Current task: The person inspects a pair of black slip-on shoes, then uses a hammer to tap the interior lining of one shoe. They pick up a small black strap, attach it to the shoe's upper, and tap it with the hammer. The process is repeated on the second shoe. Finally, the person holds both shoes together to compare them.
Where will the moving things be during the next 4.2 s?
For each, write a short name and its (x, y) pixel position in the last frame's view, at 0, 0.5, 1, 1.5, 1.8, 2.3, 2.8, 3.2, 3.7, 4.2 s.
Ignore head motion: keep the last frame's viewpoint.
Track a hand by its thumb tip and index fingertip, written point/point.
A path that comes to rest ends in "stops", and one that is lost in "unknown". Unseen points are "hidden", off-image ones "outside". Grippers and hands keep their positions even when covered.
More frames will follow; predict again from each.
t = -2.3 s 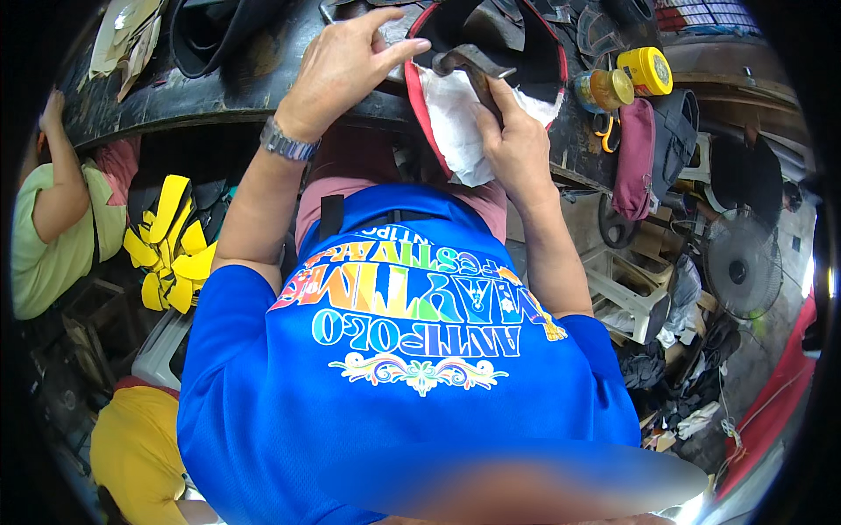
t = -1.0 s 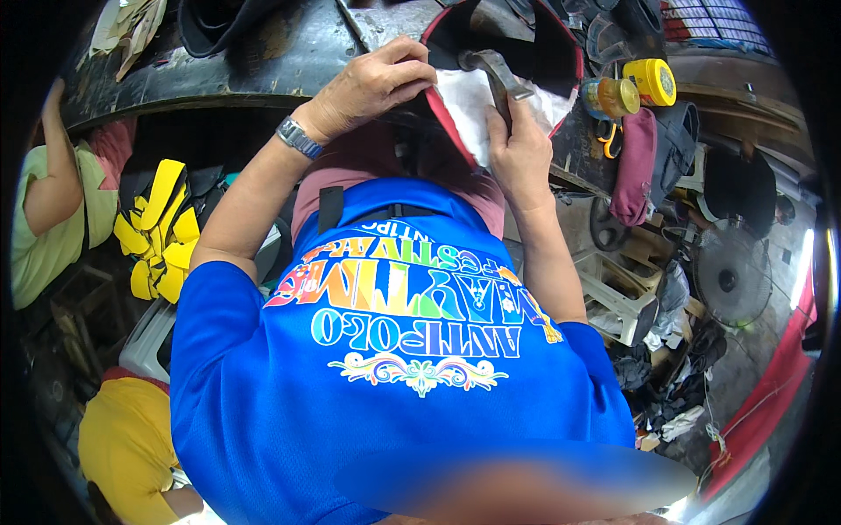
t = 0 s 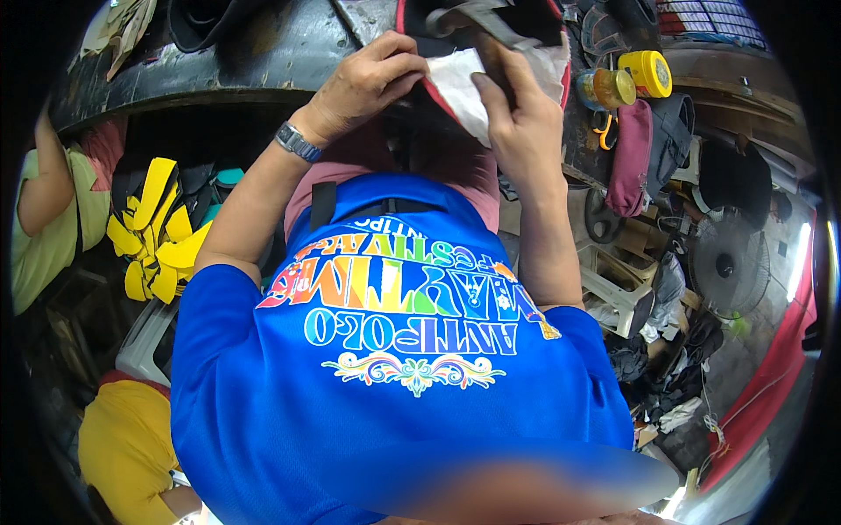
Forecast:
wooden-handled hammer: (489, 50) (504, 81) (517, 61) (509, 66) (505, 60) (546, 79) (515, 74) (583, 121) (503, 80) (574, 144)
black shoe upper with strap and white lining: (484, 55) (490, 59) (486, 59) (480, 78) (476, 76) (476, 72) (475, 71) (445, 58) (456, 61) (419, 61)
left hand: (416, 77)/(424, 64) (424, 79)/(430, 68) (437, 66)/(445, 54) (468, 42)/(469, 31) (460, 40)/(460, 30) (444, 39)/(441, 31) (444, 40)/(445, 31) (390, 48)/(386, 41) (416, 60)/(407, 47) (355, 59)/(357, 49)
right hand: (479, 84)/(487, 50) (497, 101)/(513, 72) (512, 88)/(524, 54) (511, 95)/(521, 60) (500, 80)/(512, 47) (519, 108)/(533, 78) (508, 88)/(522, 58) (566, 132)/(580, 116) (505, 107)/(515, 72) (569, 153)/(591, 134)

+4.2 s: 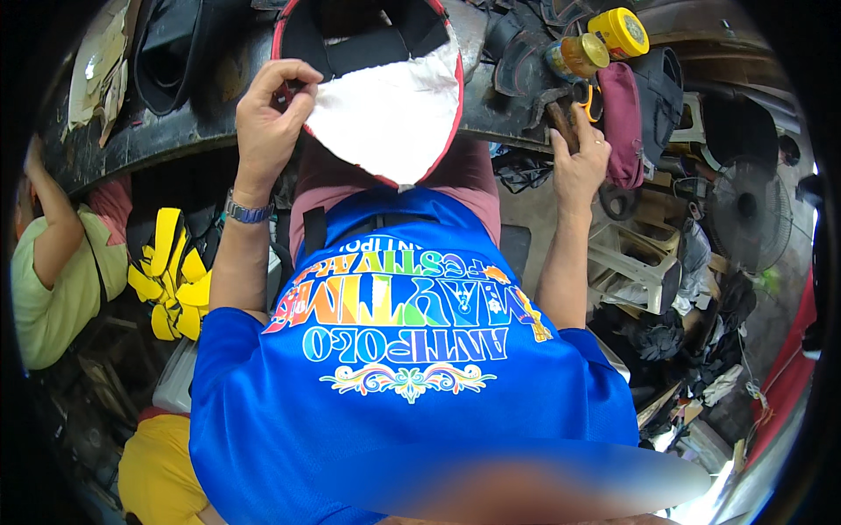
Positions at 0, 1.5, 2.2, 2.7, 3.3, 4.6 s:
wooden-handled hammer: (561, 123) (575, 146) stops
black shoe upper with strap and white lining: (374, 76) (395, 103) (425, 101) (422, 100) (403, 112) (390, 108)
left hand: (313, 89)/(312, 80) (319, 82)/(360, 74) (363, 95)/(393, 80) (350, 89)/(389, 81) (372, 87)/(402, 77) (369, 93)/(383, 76)
right hand: (556, 134)/(575, 110) (479, 76)/(455, 61) (502, 70)/(482, 57) (500, 71)/(480, 59) (439, 110)/(435, 77) (444, 59)/(441, 38)

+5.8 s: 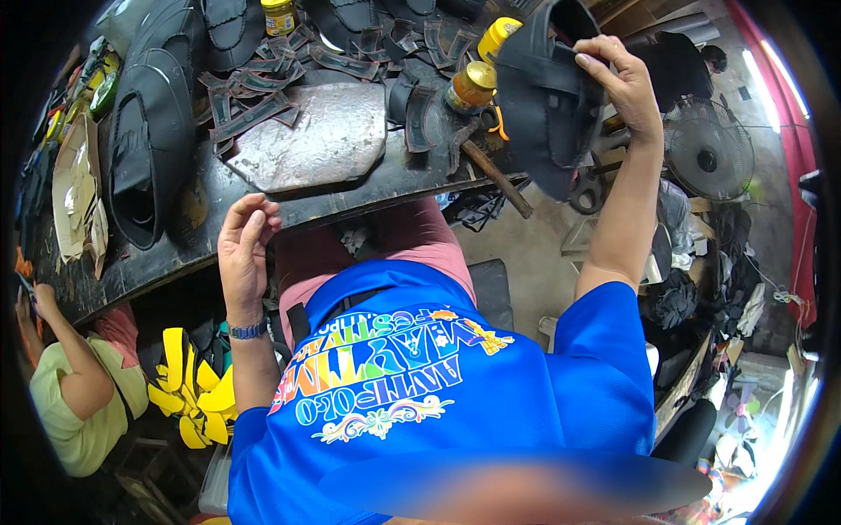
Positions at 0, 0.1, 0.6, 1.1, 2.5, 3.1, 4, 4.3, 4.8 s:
black shoe upper with fringed tongue: hidden hidden outside outside (305, 218) (319, 185) (336, 179) stops
small black tasseled strap: (401, 97) (401, 97) (401, 97) (401, 97) (401, 97) (401, 97) (447, 119) (430, 141) (394, 152)
left hand: (258, 215)/(261, 195) (270, 209)/(274, 191) (292, 184)/(293, 173) (322, 183)/(320, 173) (262, 167)/(293, 161) (272, 186)/(281, 170) (287, 181)/(273, 157) stops
right hand: (578, 57)/(575, 48) (575, 69)/(574, 61) (527, 68)/(532, 40) outside (383, 119)/(348, 107) (448, 120)/(457, 89) (450, 110)/(461, 91) (451, 110)/(463, 86) (400, 150)/(405, 117)

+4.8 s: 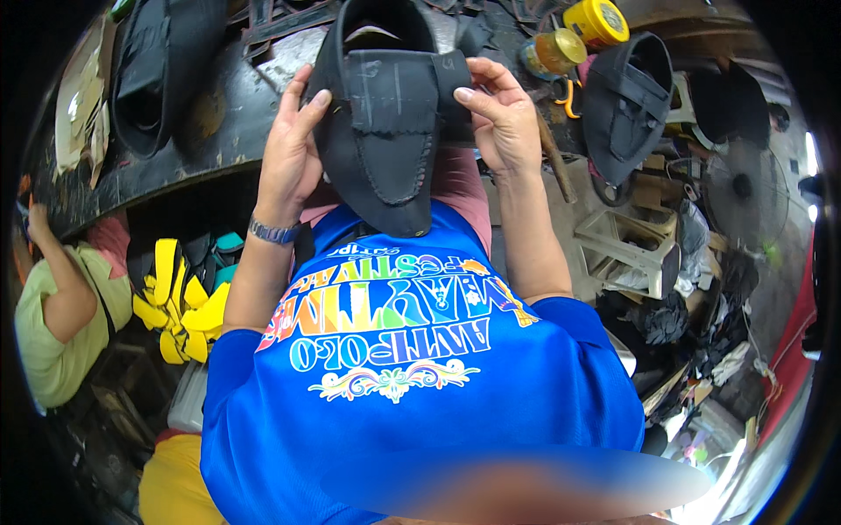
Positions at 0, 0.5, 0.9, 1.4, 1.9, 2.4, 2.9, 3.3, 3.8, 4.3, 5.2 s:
black shoe upper with fringed tongue: (384, 108) (404, 113) (405, 112) (405, 112) (405, 113) (402, 117) (399, 121) (405, 119) (405, 122) (391, 135) (377, 139)
small black tasseled strap: (453, 94) (486, 98) (431, 121) (420, 119) (419, 121) (415, 122) (418, 117) (411, 99) (407, 102) (403, 129) (394, 129)
left hand: (325, 96)/(318, 66) (348, 86)/(379, 76) (357, 91)/(387, 79) (366, 100)/(389, 91) (364, 102)/(386, 92) (384, 111)/(392, 92) (372, 91)/(385, 78) (377, 82)/(393, 73) (375, 87)/(389, 73) (369, 122)/(384, 104) (348, 123)/(361, 110)
right hand: (462, 95)/(475, 62) (504, 79)/(508, 59) (427, 108)/(433, 98) (421, 106)/(424, 99) (420, 104)/(422, 96) (414, 102)/(420, 97) (406, 133)/(403, 82) (418, 121)/(399, 104) (429, 130)/(395, 123) (402, 146)/(396, 106) (426, 135)/(427, 109)

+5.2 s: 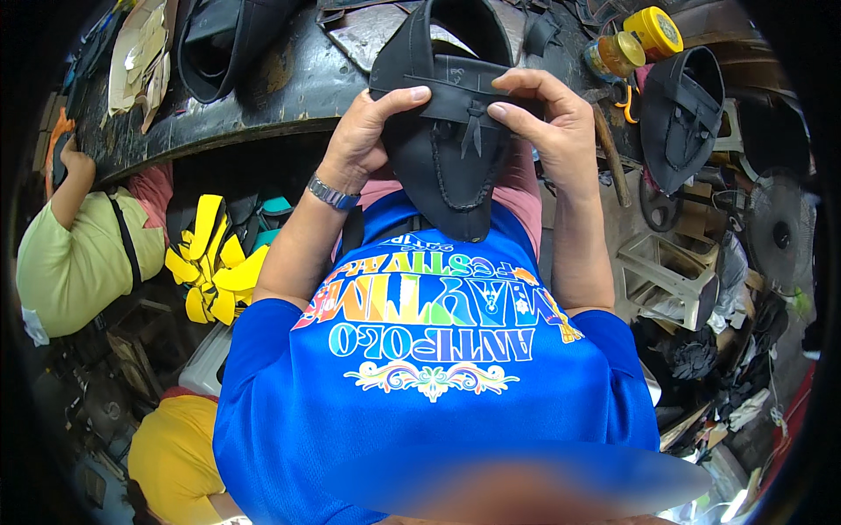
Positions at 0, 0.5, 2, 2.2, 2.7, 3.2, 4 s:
black shoe upper with fringed tongue: (444, 115) (445, 121) (427, 113) (418, 110) (428, 108) (440, 112) (431, 113)
small black tasseled strap: (463, 106) (463, 115) (432, 109) (415, 109) (425, 105) (462, 110) (437, 108)
left hand: (419, 92)/(432, 85) (400, 100)/(417, 90) (360, 99)/(382, 93) (346, 95)/(375, 90) (362, 92)/(384, 87) (408, 107)/(412, 87) (364, 110)/(349, 115)
right hand: (497, 112)/(499, 87) (512, 114)/(530, 84) (479, 105)/(496, 82) (471, 102)/(489, 78) (478, 101)/(498, 72) (505, 99)/(533, 66) (489, 99)/(512, 69)

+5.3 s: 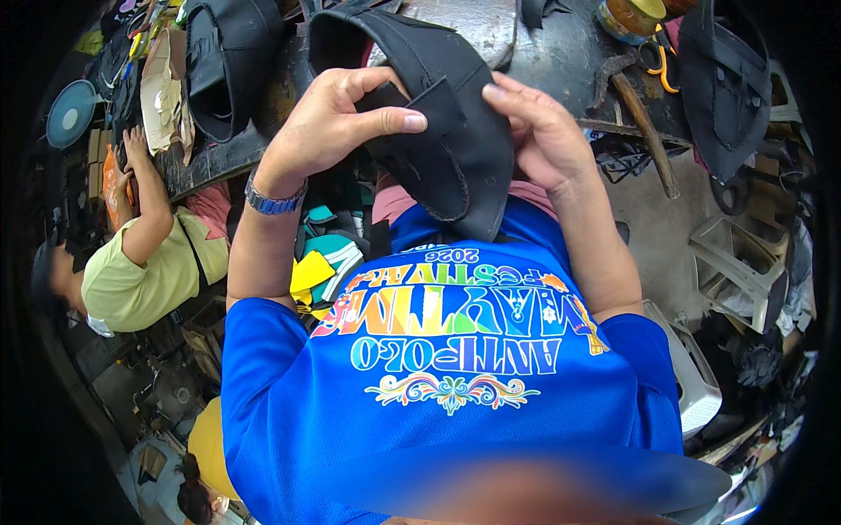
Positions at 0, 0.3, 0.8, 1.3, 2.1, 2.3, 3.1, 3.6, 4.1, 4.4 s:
black shoe upper with fringed tongue: (431, 118) (422, 125) (419, 126) (420, 128) (411, 124) (408, 122) (406, 127) (411, 126) (403, 139) (399, 141)
small black tasseled strap: (414, 125) (409, 127) (404, 129) (399, 141) (399, 131) (398, 130) (383, 121) (365, 110) (372, 132) (388, 150)
left hand: (421, 128)/(415, 111) (409, 134)/(403, 125) (412, 116)/(413, 105) (414, 108)/(410, 114) (418, 102)/(415, 87) (408, 98)/(410, 82) (386, 73)/(397, 63) (357, 67)/(375, 59) (359, 89)/(378, 62) (379, 110)/(390, 88)
right hand: (491, 93)/(470, 74) (462, 111)/(442, 92) (446, 118)/(440, 96) (444, 122)/(438, 97) (449, 91)/(449, 67) (469, 114)/(474, 89) (436, 97)/(423, 67) (438, 46)/(427, 25) (420, 91)/(410, 60) (444, 126)/(431, 102)

